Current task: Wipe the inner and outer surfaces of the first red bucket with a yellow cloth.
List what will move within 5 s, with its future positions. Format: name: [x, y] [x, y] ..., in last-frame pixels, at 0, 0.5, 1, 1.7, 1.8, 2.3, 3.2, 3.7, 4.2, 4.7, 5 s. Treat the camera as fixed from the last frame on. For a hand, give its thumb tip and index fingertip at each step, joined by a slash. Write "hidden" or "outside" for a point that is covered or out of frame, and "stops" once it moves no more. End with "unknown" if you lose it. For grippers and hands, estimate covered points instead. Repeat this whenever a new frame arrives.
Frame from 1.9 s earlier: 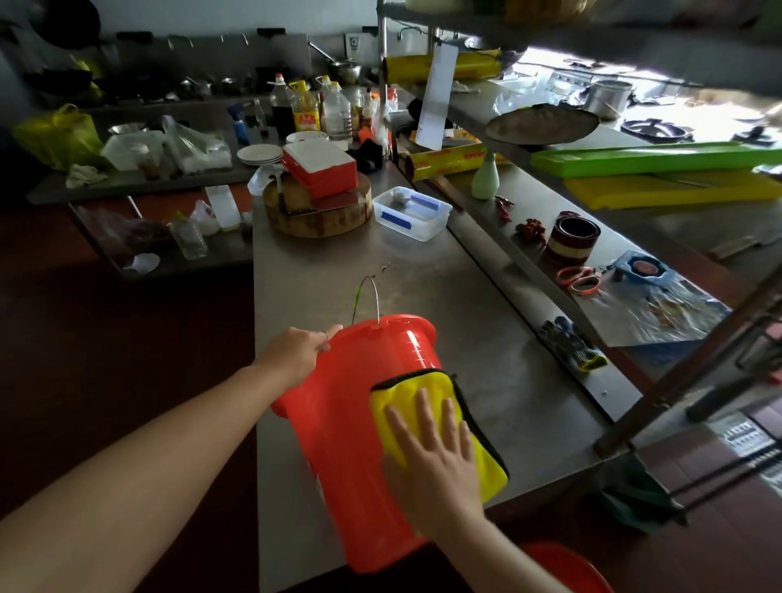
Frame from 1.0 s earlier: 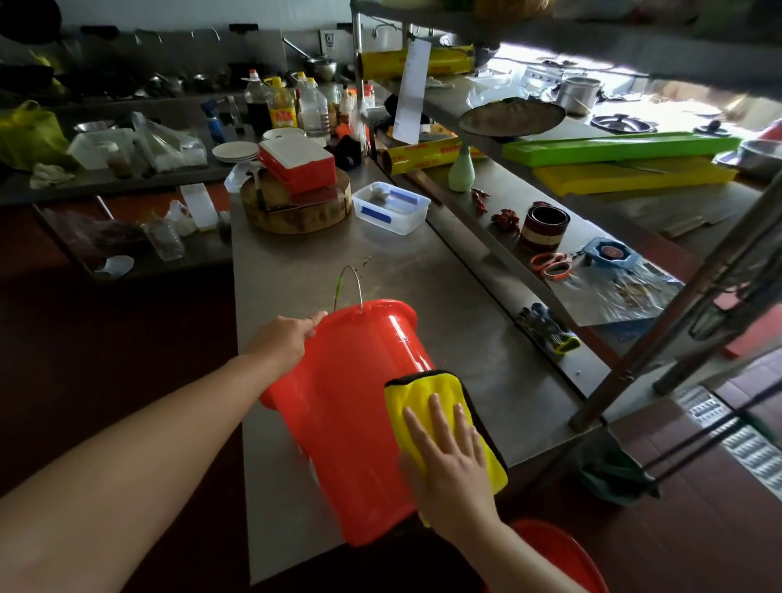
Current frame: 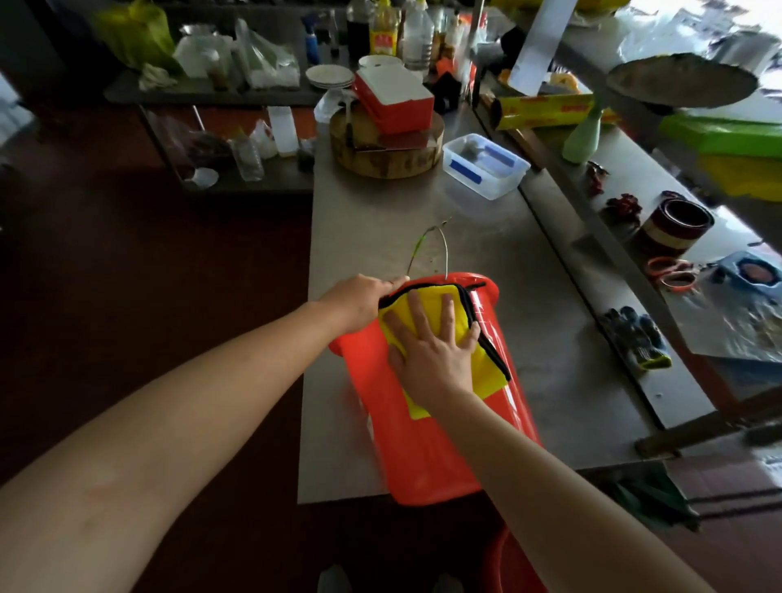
red plastic bucket: [430, 385] [432, 381] [431, 381] [432, 375] [432, 377] [416, 377] [393, 381] [386, 381] [391, 386] [460, 378] [447, 375]
yellow cloth with black trim: [440, 345] [473, 422] [455, 343] [476, 410] [469, 413] [453, 341] [431, 343] [439, 404] [436, 420] [471, 365] [450, 356]
left hand: [369, 297]/[406, 274] [371, 295]/[403, 272] [368, 302]/[399, 270] [417, 286]/[443, 259] [425, 285]/[452, 259] [386, 278]/[426, 259] [343, 294]/[375, 266] [314, 309]/[347, 276] [405, 277]/[405, 266] [407, 295]/[417, 287] [431, 273]/[437, 261]
right hand: [390, 346]/[391, 312] [423, 439]/[423, 394] [407, 339]/[415, 303] [427, 420]/[431, 378] [421, 422]/[425, 380] [407, 334]/[417, 298] [389, 335]/[397, 299] [395, 413]/[399, 370] [388, 431]/[394, 386] [421, 380]/[422, 335] [403, 374]/[400, 330]

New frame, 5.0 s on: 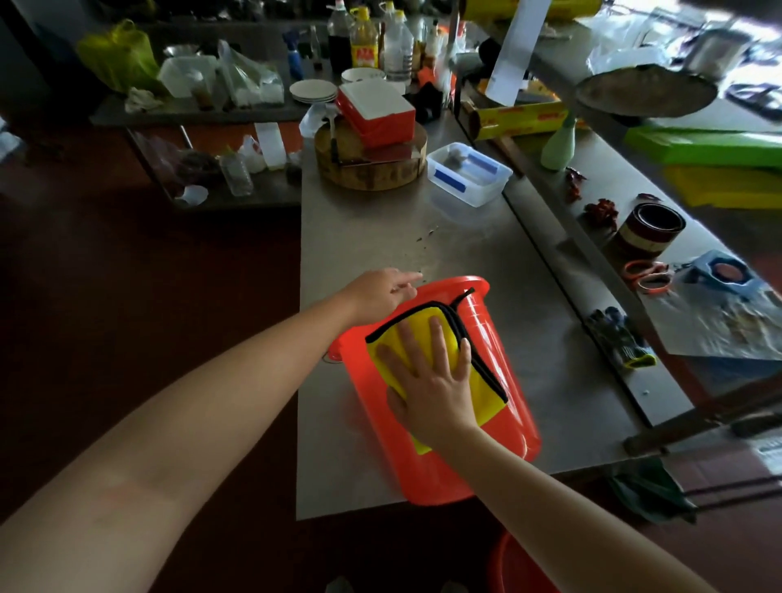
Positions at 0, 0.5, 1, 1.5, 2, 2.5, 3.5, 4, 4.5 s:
red plastic bucket: [433, 389] [419, 397] [414, 417] [425, 426] [428, 429] [422, 430] [424, 431] [422, 425] [432, 418]
yellow cloth with black trim: [435, 370] [452, 357] [458, 377] [475, 390] [459, 409] [430, 395] [456, 422] [498, 431] [479, 449]
left hand: [413, 291]/[419, 278] [383, 309]/[393, 296] [373, 326]/[382, 312] [382, 329]/[393, 315] [370, 340]/[405, 311] [355, 347]/[377, 324] [364, 350]/[381, 331] [346, 343]/[391, 312] [359, 337]/[403, 309]
right hand: [390, 390]/[386, 346] [415, 364]/[416, 319] [415, 379]/[422, 333] [444, 385]/[455, 343] [412, 416]/[413, 372] [386, 410]/[383, 365] [415, 432]/[419, 386] [450, 425]/[468, 380] [441, 470]/[443, 423]

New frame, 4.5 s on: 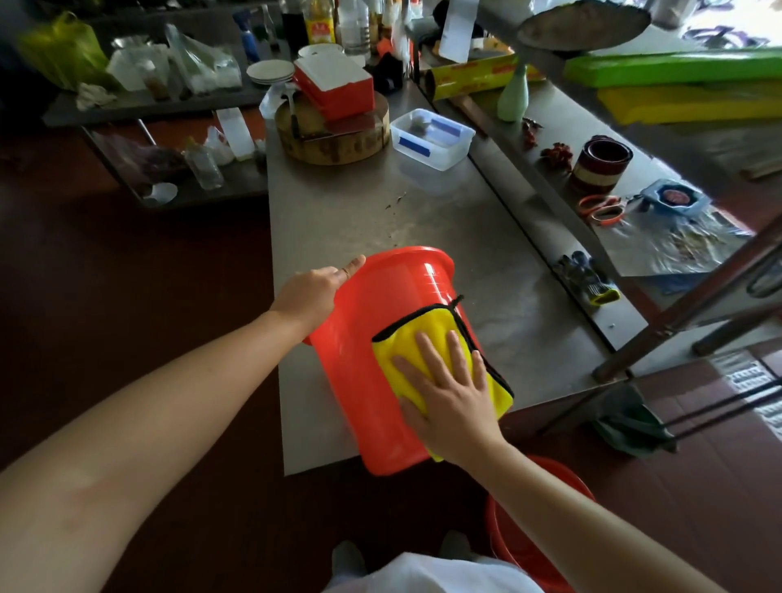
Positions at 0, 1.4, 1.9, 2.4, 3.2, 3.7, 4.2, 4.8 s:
red plastic bucket: [397, 355] [381, 356] [383, 356] [381, 358] [374, 361] [357, 373] [353, 373] [360, 380]
yellow cloth with black trim: [440, 373] [393, 339] [429, 386] [402, 320] [424, 384] [383, 322] [418, 386] [403, 405]
left hand: [319, 285]/[360, 253] [298, 299]/[320, 272] [345, 275]/[351, 249] [330, 272]/[352, 249] [353, 264]/[360, 247] [314, 279]/[328, 262] [312, 280]/[325, 262] [363, 264]/[358, 270]
right hand: [405, 396]/[405, 353] [349, 362]/[345, 323] [386, 414]/[382, 376] [355, 320]/[357, 286] [383, 400]/[379, 358] [343, 321]/[339, 288] [384, 399]/[376, 360] [364, 425]/[354, 386]

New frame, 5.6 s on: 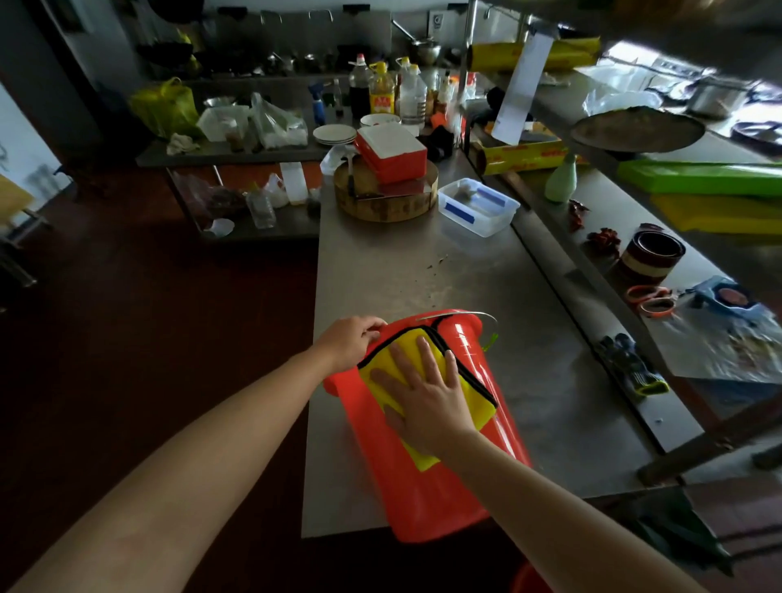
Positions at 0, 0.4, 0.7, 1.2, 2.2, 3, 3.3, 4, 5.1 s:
red plastic bucket: [425, 422] [425, 418] [424, 417] [431, 412] [462, 409] [462, 408] [462, 408] [460, 403] [448, 405]
yellow cloth with black trim: [426, 391] [473, 379] [479, 379] [424, 392] [459, 386] [492, 390] [455, 392] [541, 407] [515, 430]
left hand: [376, 333]/[384, 328] [375, 334]/[382, 322] [377, 329]/[398, 314] [390, 324]/[409, 308] [436, 309]/[467, 301] [442, 308]/[468, 297] [435, 308]/[469, 297] [441, 310]/[472, 297] [424, 314]/[463, 300]
right hand: [387, 404]/[380, 366] [449, 368]/[452, 333] [448, 367]/[452, 332] [386, 412]/[379, 372] [420, 404]/[414, 364] [441, 396]/[447, 358] [417, 414]/[412, 376] [500, 394]/[513, 362] [478, 431]/[485, 392]

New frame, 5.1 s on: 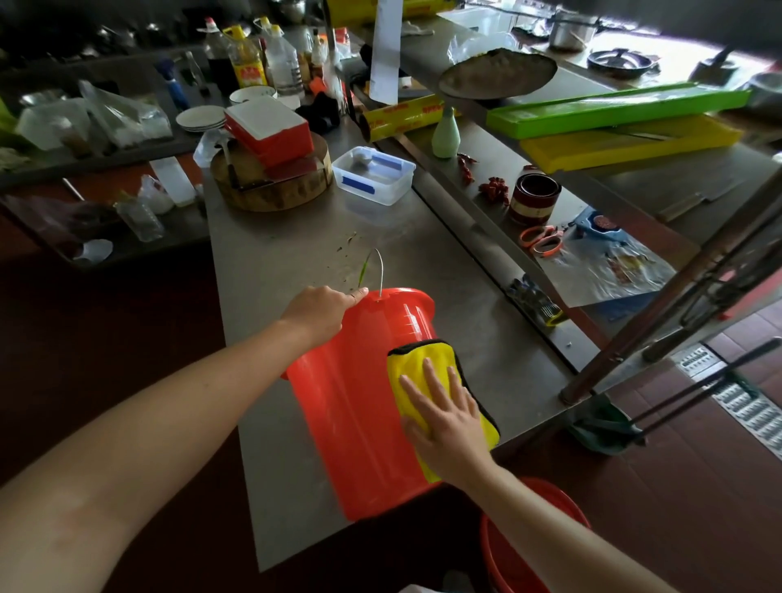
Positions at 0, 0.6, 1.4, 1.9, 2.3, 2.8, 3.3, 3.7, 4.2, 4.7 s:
red plastic bucket: [373, 397] [369, 402] [365, 399] [364, 401] [366, 396] [365, 405] [348, 417] [339, 422] stops
yellow cloth with black trim: [437, 406] [366, 372] [401, 435] [386, 369] [397, 389] [392, 424] [373, 402] [365, 398] [394, 439] [360, 386]
left hand: [327, 311]/[365, 285] [321, 308]/[356, 289] [335, 306]/[360, 290] [325, 304]/[353, 290] [320, 309]/[344, 292] [365, 303]/[373, 284] [307, 319]/[340, 297] [279, 333]/[319, 307] [276, 335]/[316, 308] [275, 337]/[313, 309]
right hand: [403, 419]/[403, 377] [330, 405]/[318, 361] [358, 469]/[353, 418] [337, 374]/[345, 333] [354, 398]/[361, 357] [347, 446]/[349, 396] [325, 413]/[328, 367] [324, 415]/[325, 371] [350, 454]/[350, 407] [320, 406]/[319, 362]

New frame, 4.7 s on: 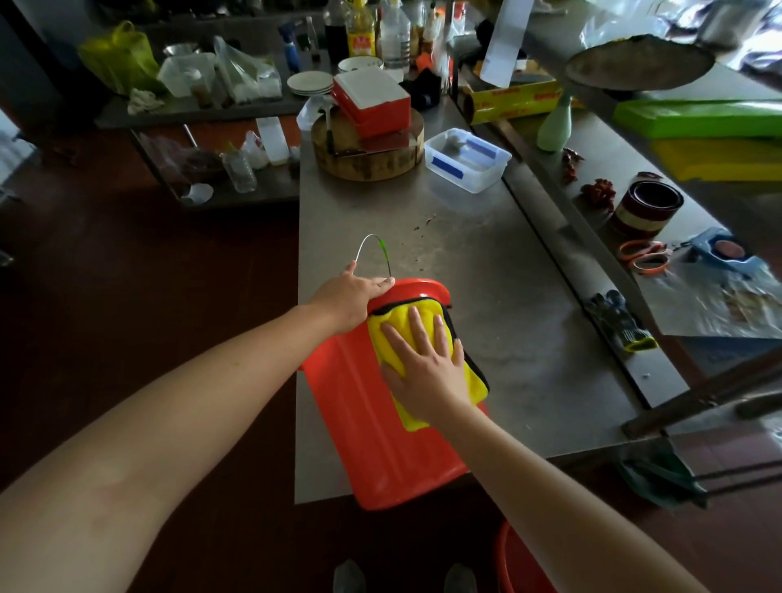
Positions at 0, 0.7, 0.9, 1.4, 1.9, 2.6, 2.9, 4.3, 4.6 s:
red plastic bucket: [391, 391] [362, 411] [350, 433] [343, 455] [400, 423] [361, 413] [349, 416] [357, 411] [356, 412]
yellow cloth with black trim: [424, 361] [451, 451] [453, 454] [446, 452] [439, 369] [350, 350] [329, 354] [397, 336] [393, 337]
left hand: [352, 297]/[391, 278] [299, 337]/[326, 295] [273, 362]/[293, 317] [274, 362]/[267, 348] [279, 384]/[285, 377] [288, 372]/[296, 379] [289, 371]/[299, 358] [301, 377]/[282, 350] [321, 407]/[289, 366]
right hand: [383, 369]/[389, 328] [412, 456]/[424, 405] [415, 462]/[429, 407] [419, 463]/[430, 412] [397, 388]/[403, 335] [311, 361]/[321, 317] [289, 367]/[305, 320] [356, 345]/[370, 315] [346, 348]/[369, 316]

